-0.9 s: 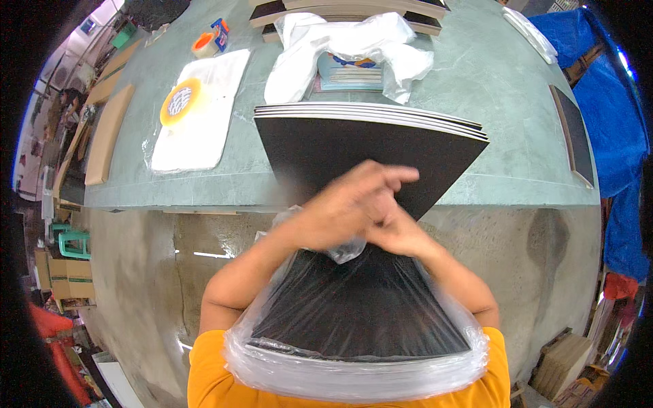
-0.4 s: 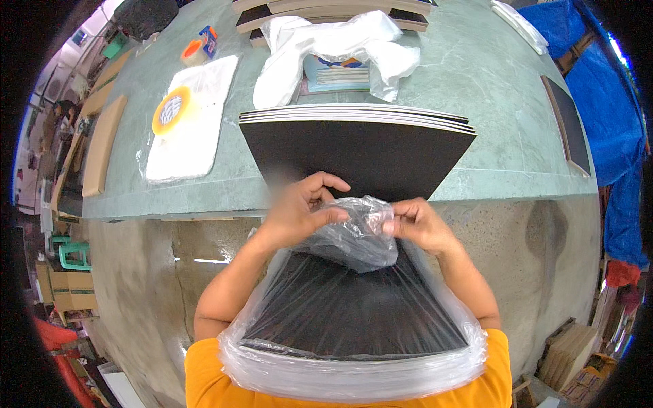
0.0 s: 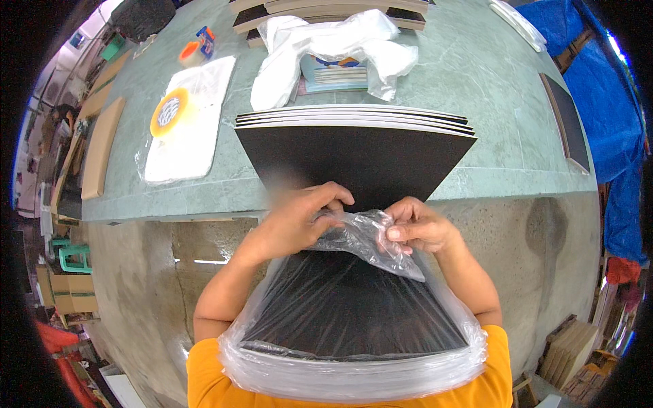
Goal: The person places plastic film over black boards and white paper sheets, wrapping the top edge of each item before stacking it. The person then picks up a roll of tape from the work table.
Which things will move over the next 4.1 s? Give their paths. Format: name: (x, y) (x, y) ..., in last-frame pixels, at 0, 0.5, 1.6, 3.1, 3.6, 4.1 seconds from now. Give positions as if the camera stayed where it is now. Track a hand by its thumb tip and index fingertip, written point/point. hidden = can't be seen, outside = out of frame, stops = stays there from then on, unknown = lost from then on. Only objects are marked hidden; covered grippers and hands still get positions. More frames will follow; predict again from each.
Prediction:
clear plastic film sleeve: (365, 239) (384, 245) (368, 201) (364, 192) (350, 226) (336, 235)
black board with white back: (353, 166) (353, 166) (353, 166) (356, 208) (349, 231) (333, 240)
white paper sheet: hidden hidden hidden hidden (346, 193) (355, 170)
left hand: (339, 223)/(345, 202) (377, 242)/(364, 241) (351, 240)/(351, 222) (238, 192)/(232, 193) (225, 200)/(226, 178) (222, 211)/(228, 190)
right hand: (399, 232)/(380, 235) (377, 204)/(370, 228) (365, 238)/(362, 198) (485, 186)/(484, 167) (493, 229)/(492, 209) (495, 229)/(500, 199)

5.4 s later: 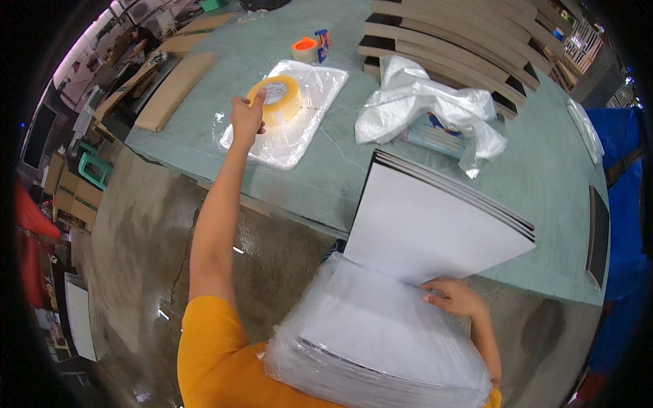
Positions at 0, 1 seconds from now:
yellowish clear tape roll: (274, 100) (484, 265)
left hand: (266, 101)/(252, 109) (425, 277)/(443, 204)
right hand: (425, 297)/(423, 285) (444, 289)/(466, 258)

